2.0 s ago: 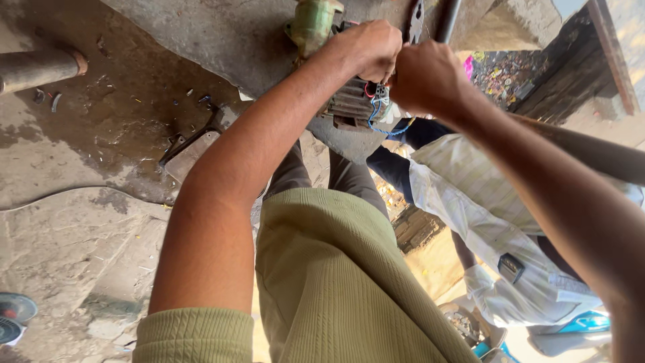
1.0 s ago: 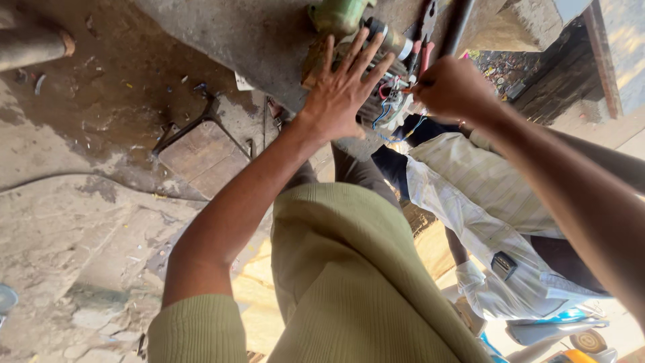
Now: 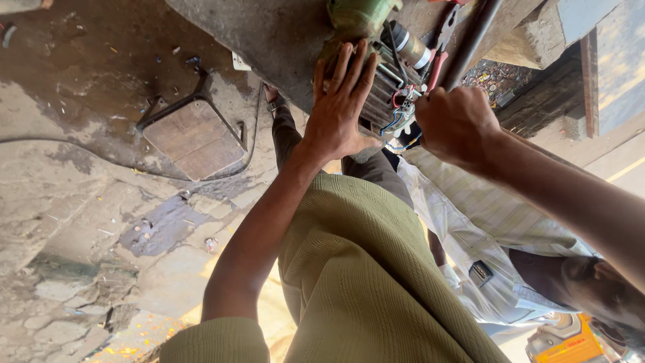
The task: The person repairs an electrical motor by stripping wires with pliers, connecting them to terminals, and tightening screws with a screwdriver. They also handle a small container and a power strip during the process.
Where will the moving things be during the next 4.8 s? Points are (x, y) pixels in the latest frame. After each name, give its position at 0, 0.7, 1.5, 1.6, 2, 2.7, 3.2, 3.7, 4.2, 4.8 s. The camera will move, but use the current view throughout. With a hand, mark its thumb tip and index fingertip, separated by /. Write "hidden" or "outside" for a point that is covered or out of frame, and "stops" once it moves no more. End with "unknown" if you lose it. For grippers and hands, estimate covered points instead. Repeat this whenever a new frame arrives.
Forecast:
green and orange screwdriver: (421, 95) (432, 114) (422, 111) (421, 110) (414, 107) (429, 104) (433, 104) (437, 103) (457, 76) (413, 93)
right hand: (434, 118)/(439, 115) (432, 120)/(434, 113) (430, 125)/(430, 115) (426, 125)/(431, 116) (429, 127)/(427, 109) (437, 105)/(436, 115) (447, 120)/(442, 95) (439, 103)/(446, 117) (454, 83)/(458, 90) (408, 97)/(409, 93)

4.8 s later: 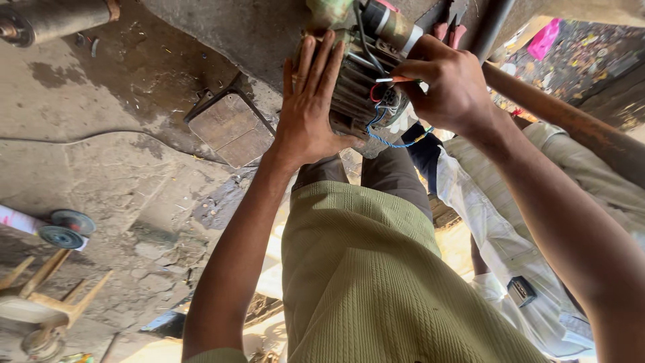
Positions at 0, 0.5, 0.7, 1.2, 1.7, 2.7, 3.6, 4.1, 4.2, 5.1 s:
green electric pump motor: (358, 73) (358, 73) (358, 73) (358, 73) (358, 73) (358, 73) (358, 73) (358, 73) (358, 73) (350, 62)
green and orange screwdriver: (401, 79) (392, 80) (388, 84) (389, 87) (387, 97) (464, 29) (437, 129) (421, 129) (416, 128) (413, 37)
left hand: (362, 146)/(334, 45) (360, 149)/(334, 46) (362, 152)/(334, 48) (363, 153)/(331, 49) (358, 154)/(326, 58) (364, 151)/(333, 54) (375, 119)/(363, 116) (369, 118)/(357, 115) (367, 119)/(357, 115) (357, 114)/(338, 91)
right hand: (396, 83)/(396, 78) (397, 83)/(388, 83) (393, 85)/(392, 81) (396, 92)/(390, 87) (397, 99)/(388, 89) (458, 46)/(465, 19) (436, 126)/(437, 113) (415, 130)/(423, 111) (412, 131)/(417, 114) (420, 16)/outside

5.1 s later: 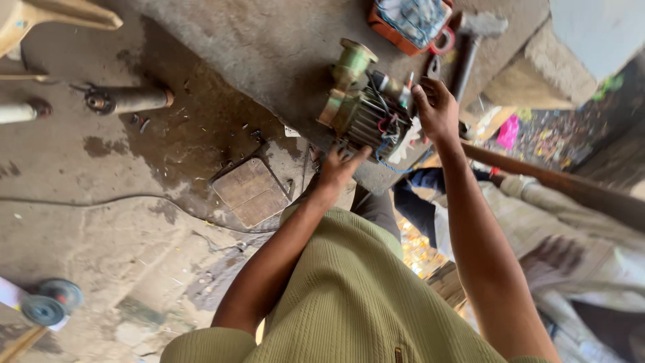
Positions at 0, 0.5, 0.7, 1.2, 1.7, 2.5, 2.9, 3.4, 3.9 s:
green electric pump motor: (365, 109) (366, 113) (370, 112) (354, 128) (357, 82) (326, 96) (327, 122) (335, 119) (335, 124)
twisted blue wire: (398, 169) hidden hidden hidden (378, 151) hidden hidden hidden hidden
left hand: (369, 151)/(352, 140) (374, 156)/(349, 133) (377, 162)/(351, 135) (350, 175)/(342, 146) (346, 128)/(344, 126) (284, 117)/(288, 110) (289, 136)/(293, 129) (303, 136)/(306, 131) (310, 143)/(311, 137)
right hand: (410, 79)/(419, 72) (374, 72)/(383, 83) (389, 85)/(396, 89) (363, 122)/(380, 101) (367, 80)/(388, 53) (334, 130)/(344, 96) (340, 152)/(345, 122) (354, 145)/(353, 118) (357, 149)/(367, 114)

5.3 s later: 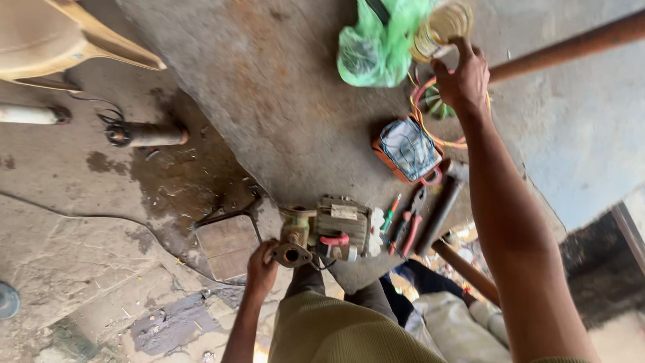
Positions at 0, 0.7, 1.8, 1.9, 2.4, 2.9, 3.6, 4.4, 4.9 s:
yellowish plastic jar: (441, 30) (428, 115) (305, 333) (307, 333) (311, 318) (295, 305) (276, 309) (271, 311) (268, 314)
left hand: (281, 249)/(281, 241) (267, 215)/(269, 212) (321, 339)/(313, 288) (319, 340)/(309, 289) (304, 327)/(304, 276) (296, 285)/(281, 249) (291, 294)/(268, 247) (290, 298)/(267, 249) (288, 300)/(264, 249)
right hand: (437, 60)/(454, 37) (487, 138)/(484, 139) (317, 360)/(364, 312) (308, 360)/(356, 303) (301, 324)/(344, 283) (293, 306)/(323, 271) (284, 310)/(311, 270) (280, 313)/(307, 271) (279, 315)/(308, 274)

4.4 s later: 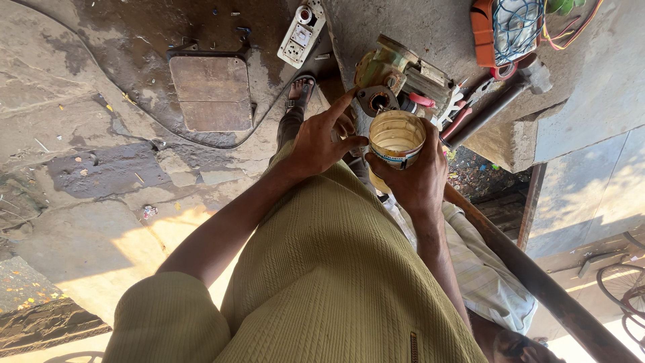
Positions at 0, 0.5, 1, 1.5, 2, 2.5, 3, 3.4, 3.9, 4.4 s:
yellowish plastic jar: (395, 144) (396, 146) (397, 148) (399, 149) (398, 149) (411, 150) (530, 100) outside outside outside
left hand: (367, 146)/(354, 88) (368, 148)/(352, 87) (370, 150)/(352, 87) (371, 152)/(352, 87) (371, 151)/(353, 87) (368, 143)/(355, 88) (329, 111)/(324, 88) (264, 131)/(252, 121) (278, 181)/(268, 177) (267, 197)/(257, 193)
right hand: (368, 156)/(414, 120) (369, 157)/(417, 122) (369, 160)/(416, 125) (371, 161)/(418, 127) (371, 162)/(418, 125) (382, 160)/(445, 128) (508, 106)/(589, 90) outside outside (460, 160)/(426, 156)

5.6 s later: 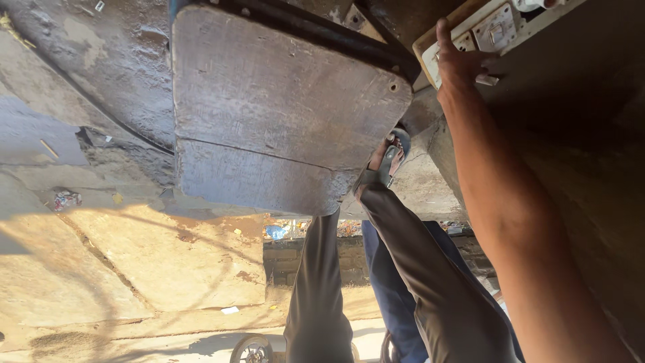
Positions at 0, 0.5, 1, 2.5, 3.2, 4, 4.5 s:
power strip board with bulb holder: (494, 30) (542, 93) outside hidden outside outside outside
right hand: (436, 15)/(511, 54) (473, 131)/(545, 123) outside outside outside outside outside

